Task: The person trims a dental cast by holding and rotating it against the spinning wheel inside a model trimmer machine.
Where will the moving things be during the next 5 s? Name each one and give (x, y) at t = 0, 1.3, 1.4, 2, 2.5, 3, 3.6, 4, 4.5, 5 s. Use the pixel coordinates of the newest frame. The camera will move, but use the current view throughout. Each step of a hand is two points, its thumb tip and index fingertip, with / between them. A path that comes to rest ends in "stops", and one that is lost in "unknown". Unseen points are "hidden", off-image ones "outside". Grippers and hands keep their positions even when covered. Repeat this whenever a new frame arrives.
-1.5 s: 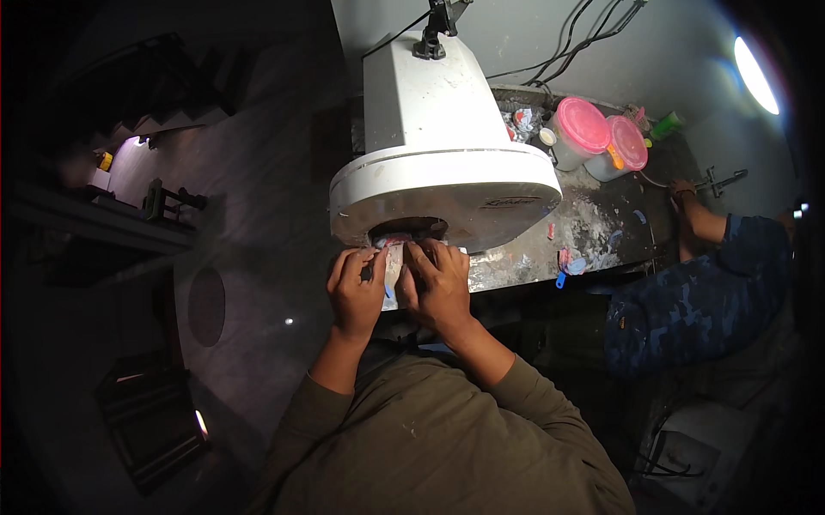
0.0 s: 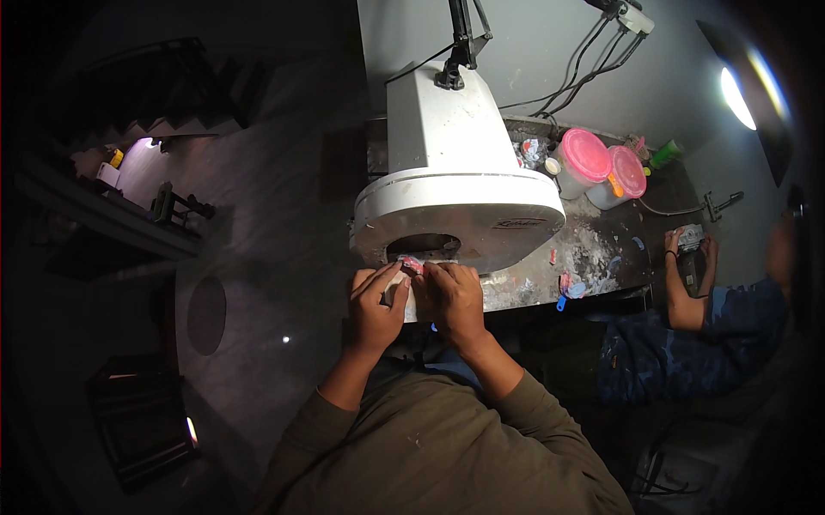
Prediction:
left hand: (406, 280)/(399, 264) (409, 303)/(403, 263) (409, 305)/(402, 264) (407, 306)/(406, 273) (408, 306)/(408, 278) (410, 307)/(408, 276) (400, 316)/(404, 269) (399, 318)/(402, 269) (402, 318)/(402, 271) (406, 308)/(405, 270)
right hand: (421, 281)/(426, 267) (419, 272)/(427, 267) (417, 274)/(426, 270) (419, 284)/(422, 273) (423, 284)/(423, 268) (419, 283)/(421, 273) (418, 291)/(417, 274) (418, 295)/(416, 274) (421, 297)/(416, 276) (431, 298)/(425, 277)

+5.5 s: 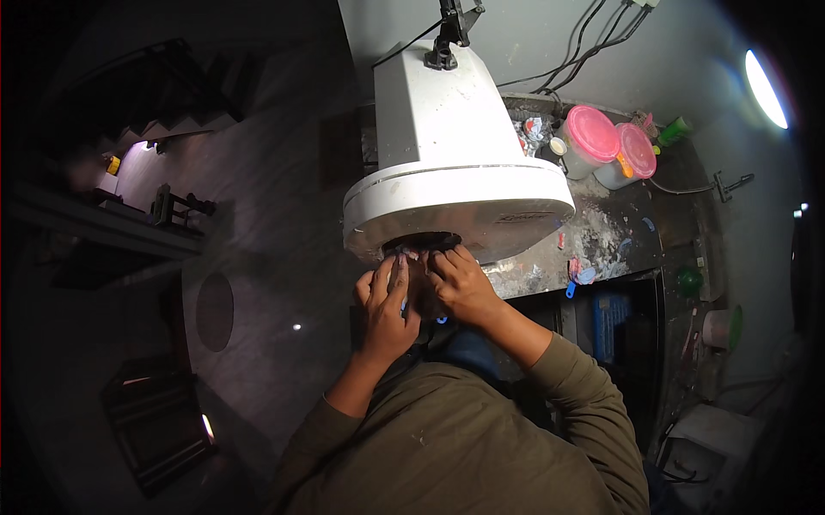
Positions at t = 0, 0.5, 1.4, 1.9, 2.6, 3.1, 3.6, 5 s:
left hand: (406, 301)/(405, 260) (404, 301)/(405, 257) (405, 300)/(400, 261) (405, 293)/(401, 261) (401, 268)/(400, 268) (403, 264)/(398, 263) stops
right hand: (433, 287)/(428, 268) (431, 288)/(424, 264) (408, 275)/(414, 271) (411, 285)/(415, 280) (431, 271)/(425, 253) stops

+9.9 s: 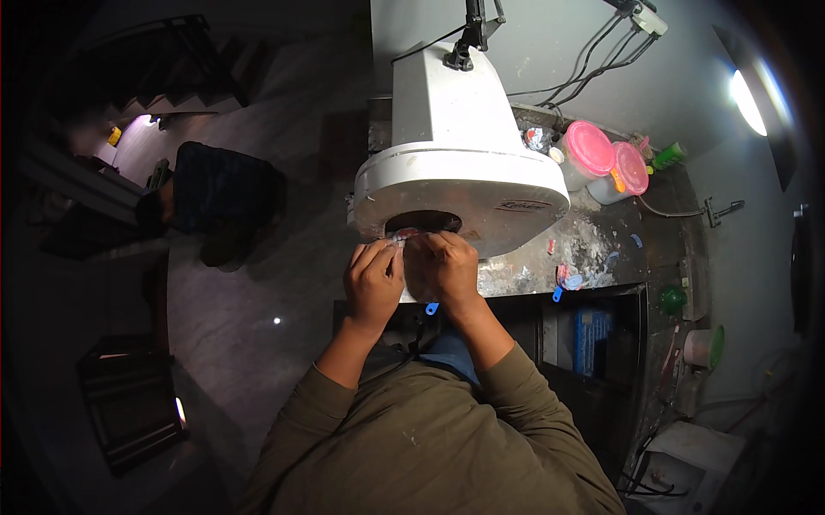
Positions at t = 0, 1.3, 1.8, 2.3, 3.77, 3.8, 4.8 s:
small pink and blue dental cast: (405, 236) (406, 250) (410, 258) (413, 238) (413, 231) stops
left hand: (398, 250)/(396, 246) (400, 258)/(403, 247) (403, 263)/(407, 254) (404, 240)/(406, 237) (404, 233)/(408, 235) stops
right hand: (421, 246)/(421, 239) (413, 266)/(410, 265) (420, 256)/(417, 248) (421, 234)/(413, 245) stops

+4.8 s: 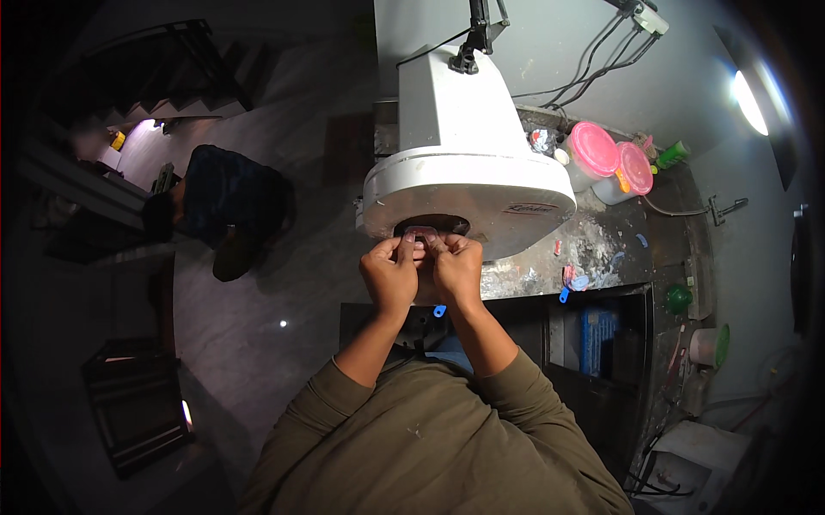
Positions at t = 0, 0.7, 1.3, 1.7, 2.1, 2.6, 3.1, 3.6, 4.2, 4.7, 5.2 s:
small pink and blue dental cast: (420, 232) (419, 233) (417, 232) (418, 230) (419, 228) (419, 228) (420, 227) (424, 227) (424, 251) (420, 252) (426, 271)
left hand: (409, 235)/(415, 240) (409, 236)/(415, 242) (406, 238)/(413, 244) (406, 234)/(413, 242) (409, 232)/(414, 239) (410, 229)/(415, 237) (411, 226)/(417, 237) (416, 228)/(419, 235) (418, 247)/(426, 246) (418, 251)/(423, 249) (415, 258)/(429, 266)
right hand: (428, 233)/(421, 241) (430, 238)/(428, 236) (429, 234)/(427, 233) (430, 232)/(426, 231) (429, 228)/(427, 230) (429, 230)/(425, 239) (429, 229)/(424, 233) (435, 234)/(431, 234) (436, 270)/(439, 250) (428, 272)/(436, 255) (445, 278)/(448, 257)

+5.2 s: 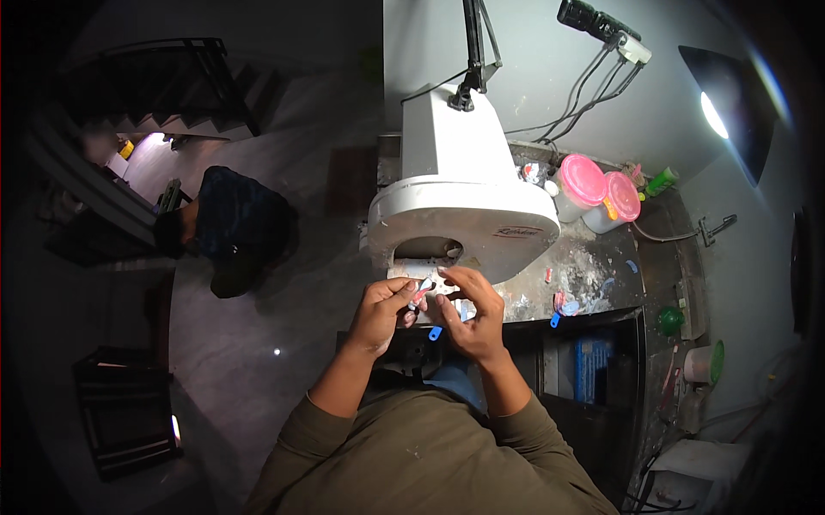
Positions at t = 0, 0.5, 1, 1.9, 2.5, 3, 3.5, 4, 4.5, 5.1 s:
small pink and blue dental cast: (421, 291) (424, 283) (412, 261) (415, 257) (419, 254) (413, 263) (414, 266) (419, 282) (422, 271) (412, 263)
left hand: (411, 279)/(425, 287) (414, 282)/(417, 280) (414, 266)/(410, 261) (408, 258)/(403, 261) (408, 256)/(402, 260) (402, 266)/(400, 258) (406, 267)/(404, 261) (410, 278)/(412, 267) (418, 272)/(422, 273) (408, 264)/(416, 273)
right hand: (439, 297)/(442, 277) (437, 291)/(437, 279) (420, 260)/(417, 263) (425, 262)/(420, 264) (428, 260)/(422, 263) (421, 270)/(419, 264) (423, 273)/(413, 276) (430, 286)/(418, 293) (424, 278)/(423, 299) (414, 268)/(414, 289)

